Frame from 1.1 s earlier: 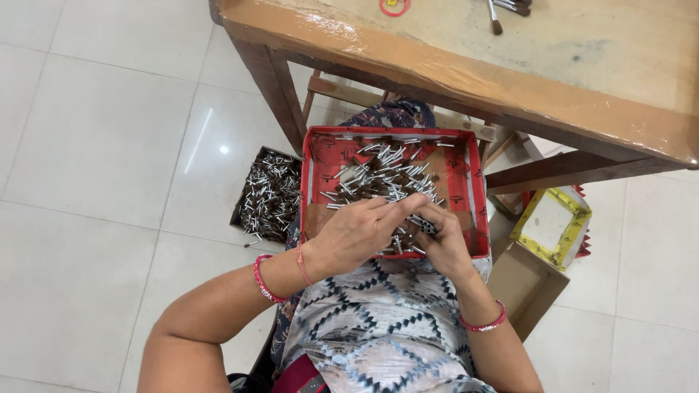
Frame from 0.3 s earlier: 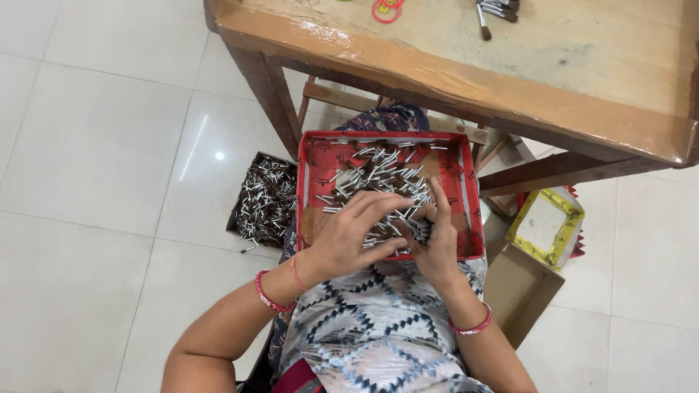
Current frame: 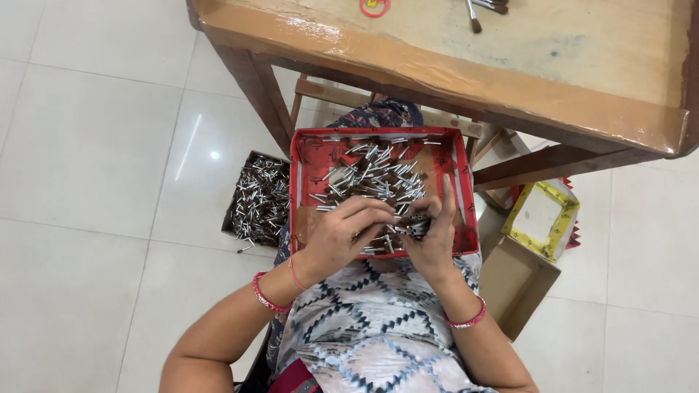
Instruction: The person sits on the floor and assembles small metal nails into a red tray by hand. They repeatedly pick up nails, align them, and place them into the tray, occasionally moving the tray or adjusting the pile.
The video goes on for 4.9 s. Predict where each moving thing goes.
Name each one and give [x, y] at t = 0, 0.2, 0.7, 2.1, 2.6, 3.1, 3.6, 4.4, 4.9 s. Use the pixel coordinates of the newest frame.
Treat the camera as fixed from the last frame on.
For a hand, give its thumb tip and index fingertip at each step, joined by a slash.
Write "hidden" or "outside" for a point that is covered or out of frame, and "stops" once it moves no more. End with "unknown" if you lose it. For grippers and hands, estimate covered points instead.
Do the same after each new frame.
left hand: [383, 230]/[394, 220] [381, 216]/[393, 205] [404, 223]/[415, 206] [380, 223]/[386, 184] [362, 198]/[361, 188] [384, 222]/[399, 191] [359, 198]/[358, 174] [391, 247]/[403, 243] [405, 237]/[418, 216]
right hand: [398, 227]/[446, 180] [390, 223]/[448, 180] [397, 230]/[422, 180] [400, 225]/[391, 212] [400, 220]/[397, 211] [401, 225]/[393, 212] [395, 226]/[389, 216] [401, 223]/[434, 174] [401, 224]/[422, 175]

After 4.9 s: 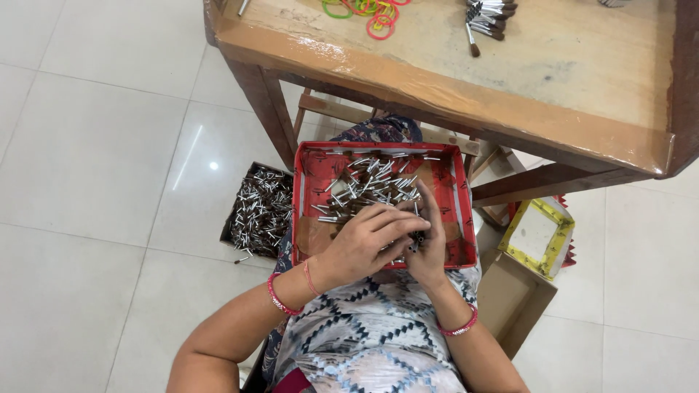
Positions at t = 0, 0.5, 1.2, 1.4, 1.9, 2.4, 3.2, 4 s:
bundle of small metal-tipped brush heads: [416, 237] [431, 226] [424, 260] [428, 245] [419, 242] [433, 245] [430, 242] hidden
pile of loose metal-tipped brush heads: [374, 191] [374, 191] [383, 207] [382, 210] [374, 216] [377, 210] [372, 213] [372, 207]
left hand: [406, 242]/[420, 222] [357, 213]/[365, 202] [369, 244]/[380, 227] [363, 241]/[376, 227] [340, 216]/[328, 214] [372, 242]/[379, 226] [367, 230]/[370, 218] [386, 247]/[397, 237]
right hand: [401, 230]/[423, 183] [411, 218]/[414, 205] [407, 265]/[410, 254] [412, 245]/[416, 229] [411, 239]/[413, 232] [418, 240]/[432, 239] [425, 230]/[428, 229] [419, 247]/[409, 229]

